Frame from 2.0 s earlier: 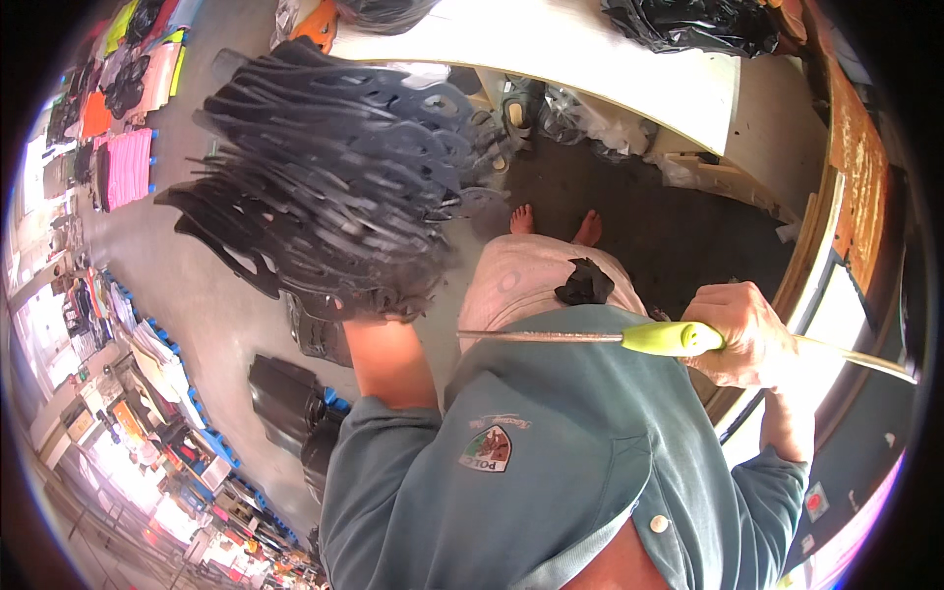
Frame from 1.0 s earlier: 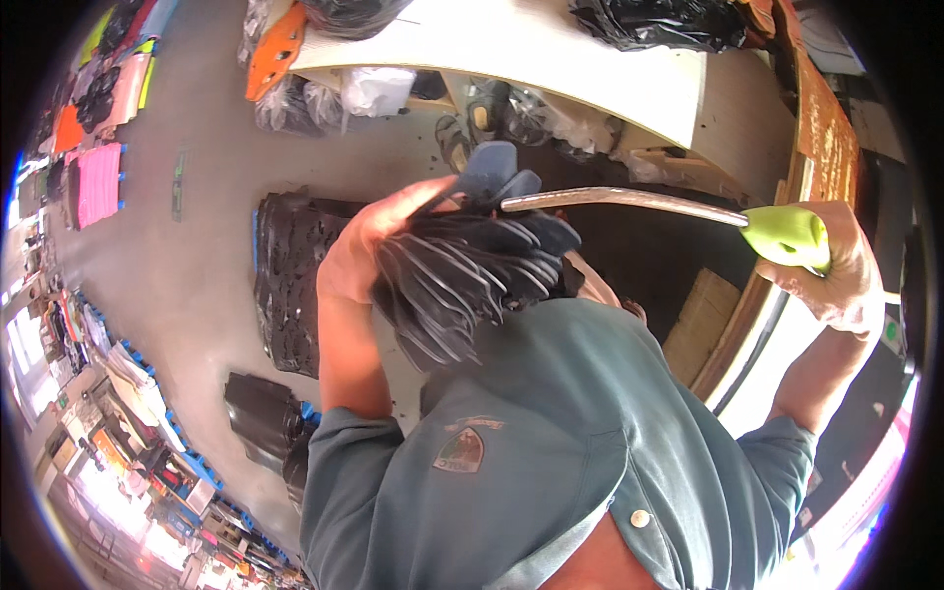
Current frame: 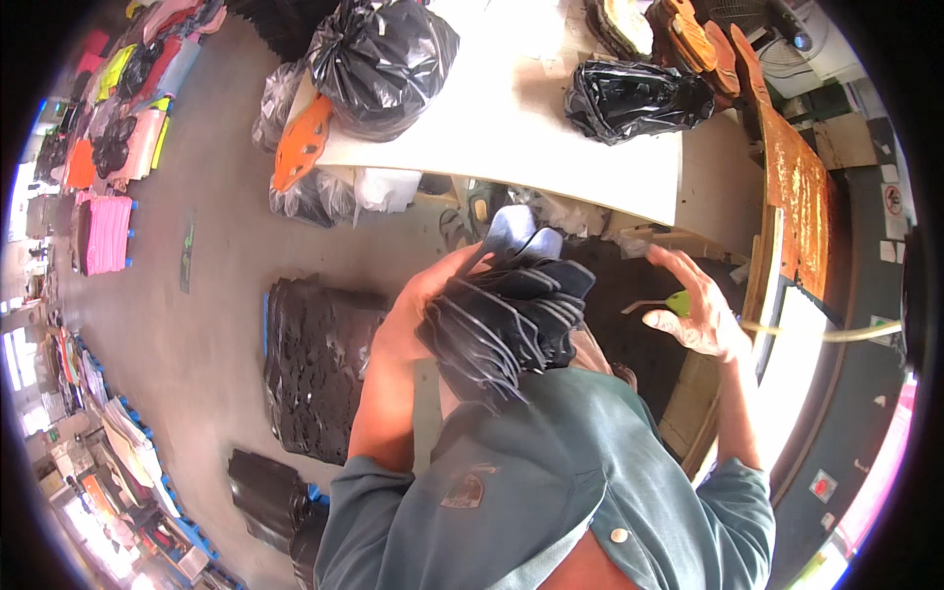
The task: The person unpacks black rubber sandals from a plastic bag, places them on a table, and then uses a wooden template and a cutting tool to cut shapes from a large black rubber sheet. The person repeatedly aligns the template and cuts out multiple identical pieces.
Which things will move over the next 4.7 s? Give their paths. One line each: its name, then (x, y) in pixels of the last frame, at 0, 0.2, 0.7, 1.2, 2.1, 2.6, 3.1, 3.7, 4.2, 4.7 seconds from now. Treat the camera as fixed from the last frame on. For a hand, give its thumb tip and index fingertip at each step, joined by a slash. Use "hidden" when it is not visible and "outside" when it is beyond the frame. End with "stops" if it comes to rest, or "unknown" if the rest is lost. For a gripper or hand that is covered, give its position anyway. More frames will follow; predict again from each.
stack of black rubber cutouts: (504, 310) (520, 283) (564, 161) (670, 116) (710, 150) (702, 138) (713, 128) (693, 150) (681, 147) (656, 146)
open black plastic bag: (637, 99) (637, 99) (637, 99) (637, 99) (637, 99) (630, 102) (651, 79) (651, 79) (639, 105) (631, 99)
left hand: (482, 312)/(492, 246) (466, 222)/(489, 204) (558, 163)/(540, 138) (687, 89)/(652, 80) (615, 58)/(592, 31) (610, 84)/(600, 61) (687, 109)/(672, 113) (680, 119)/(667, 116) (608, 94)/(601, 77) (609, 92)/(601, 94)
right hand: (647, 323)/(656, 253) (636, 283)/(568, 215) (586, 227)/(561, 173) (685, 153)/(642, 131) (733, 171)/(714, 158) (722, 153)/(698, 138) (732, 147)/(708, 133) (710, 162)/(693, 151) (702, 150)/(684, 142) (670, 146)/(656, 146)

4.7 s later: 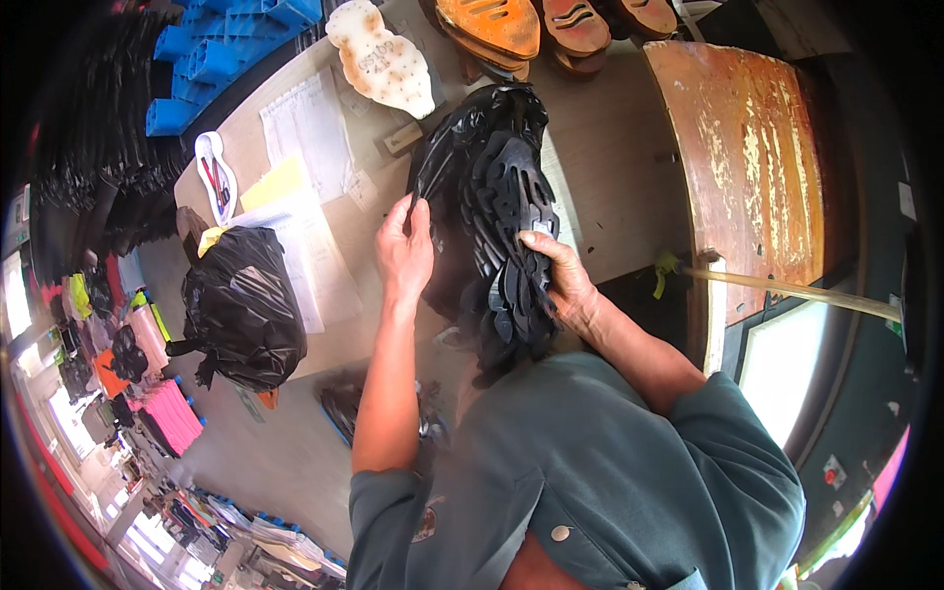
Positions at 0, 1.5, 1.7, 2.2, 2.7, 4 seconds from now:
stack of black rubber cutouts: (509, 243) (508, 218) (512, 204) hidden hidden hidden
open black plastic bag: (454, 184) (452, 211) (470, 220) (472, 216) (476, 230) (401, 288)
left hand: (422, 203)/(422, 196) (453, 337)/(440, 327) (503, 337)/(494, 330) (415, 323)/(418, 279) (450, 325)/(441, 308) (318, 422)/(292, 368)
right hand: (525, 235)/(512, 235) (520, 163)/(511, 160) (513, 153)/(503, 152) (492, 167)/(510, 168) (551, 245)/(529, 207) (572, 54)/(561, 60)

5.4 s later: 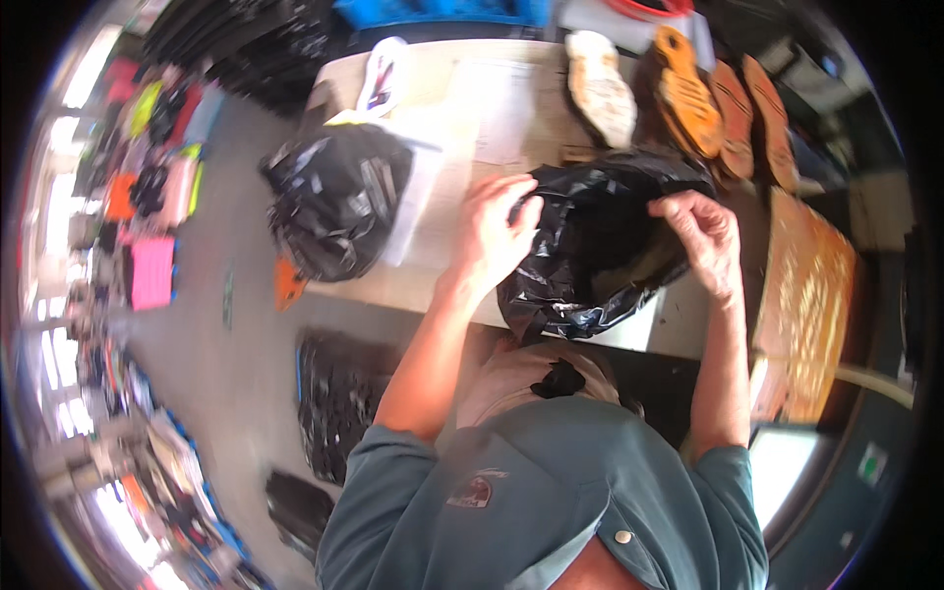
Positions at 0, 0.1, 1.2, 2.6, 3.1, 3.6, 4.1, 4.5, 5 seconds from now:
open black plastic bag: (593, 243) (606, 242) (655, 334) (655, 334) (655, 334) (655, 334) (655, 334) (655, 334) hidden
handful of black rubber scraps: hidden hidden (624, 532) (624, 532) (620, 528) (596, 542) (602, 535) (605, 532) (632, 534)
right hand: (663, 206)/(657, 216) (663, 245)/(655, 254) (609, 577)/(607, 579) outside outside outside outside outside outside

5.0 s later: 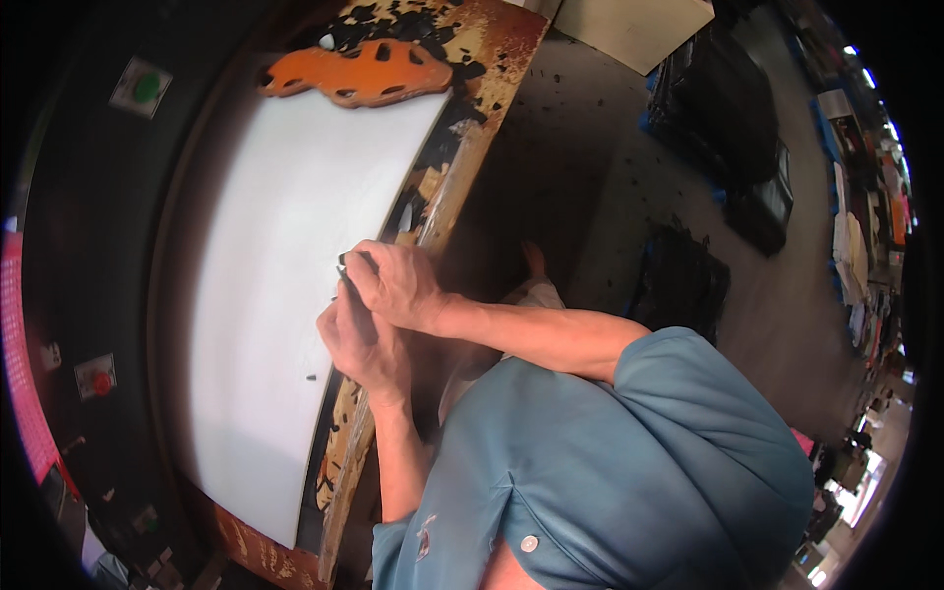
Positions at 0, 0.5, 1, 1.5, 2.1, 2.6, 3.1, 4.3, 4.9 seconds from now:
handful of black rubber scraps: (356, 292) (461, 175) (456, 97) hidden hidden hidden hidden hidden hidden
left hand: (382, 301)/(342, 280) (518, 128)/(516, 89) (507, 67)/(486, 65) (473, 89)/(466, 98) (530, 245)/(519, 253) (610, 185)/(602, 191) (668, 129)/(660, 131) (720, 91)/(717, 69) (721, 91)/(716, 71)
right hand: (352, 273)/(358, 266) (528, 79)/(513, 94) (510, 52)/(493, 64) (569, 135)/(558, 147) (611, 349)/(606, 352) (677, 315)/(669, 322) (710, 281)/(702, 287) (737, 61)/(746, 63) (747, 64)/(753, 69)

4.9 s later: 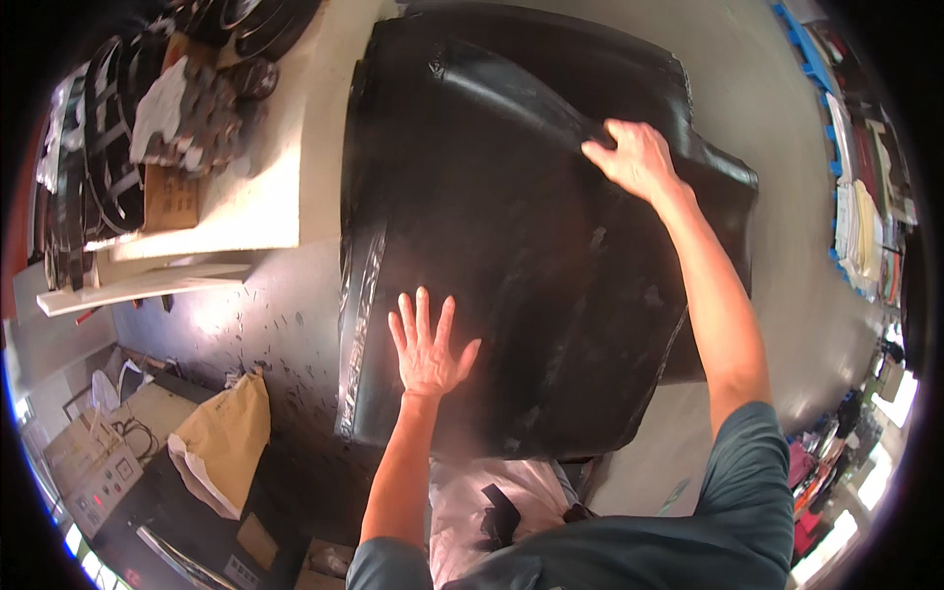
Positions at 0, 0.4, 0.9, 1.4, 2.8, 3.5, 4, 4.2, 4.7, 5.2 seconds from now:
large black rubber sheet: (509, 243) (516, 364) (360, 577) outside outside outside (261, 587) (262, 587) outside (257, 587)
left hand: (473, 344)/(449, 297) (470, 380)/(457, 342) outside/(428, 582) outside outside outside outside outside outside outside
right hand: (586, 152)/(617, 151) (530, 488)/(549, 481) outside unknown

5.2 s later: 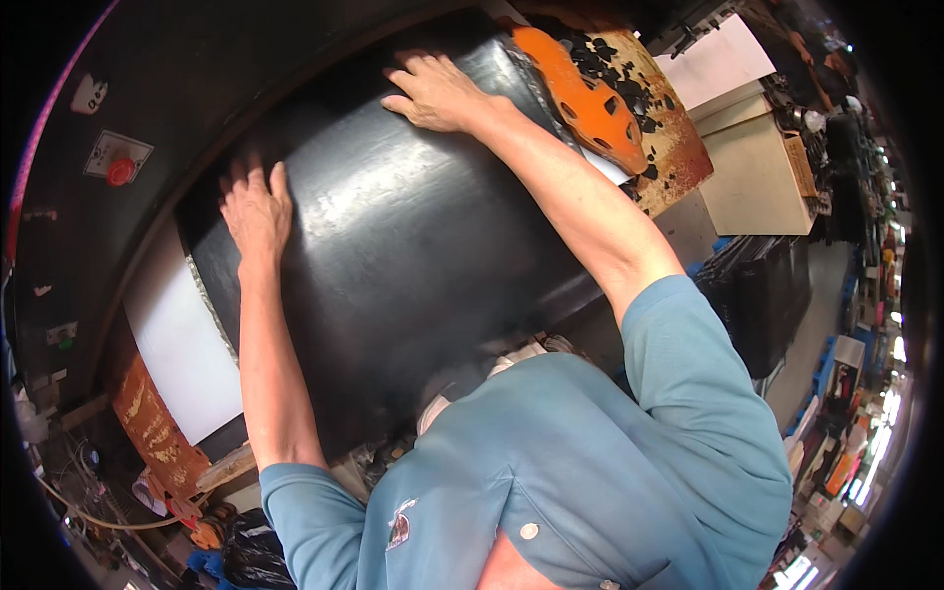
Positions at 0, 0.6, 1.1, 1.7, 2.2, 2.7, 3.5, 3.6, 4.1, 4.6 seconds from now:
large black rubber sheet: (406, 236) (392, 200) (390, 192) (403, 192) (379, 195) (373, 203) stops
orange wooden cutting template: (583, 100) (556, 83) (567, 99) (525, 107) (541, 106) (344, 208) (286, 224) (284, 226) (286, 266) (286, 266)
left hand: (285, 172)/(260, 158) (327, 148)/(293, 130) (407, 165)/(381, 131) (377, 166)/(376, 136) (271, 305)/(242, 285) (261, 338)/(230, 310) (269, 334)/(237, 311) (268, 335)/(238, 311) (352, 375)/(344, 371) (330, 371)/(329, 378)
right hand: (387, 106)/(392, 72) (574, 147)/(574, 72) (570, 158)/(578, 91) (537, 192)/(555, 105) (557, 180)/(556, 111) (361, 295)/(334, 216) (265, 301)/(238, 247) (268, 300)/(245, 242) (338, 257)/(334, 208) (558, 98)/(554, 107)

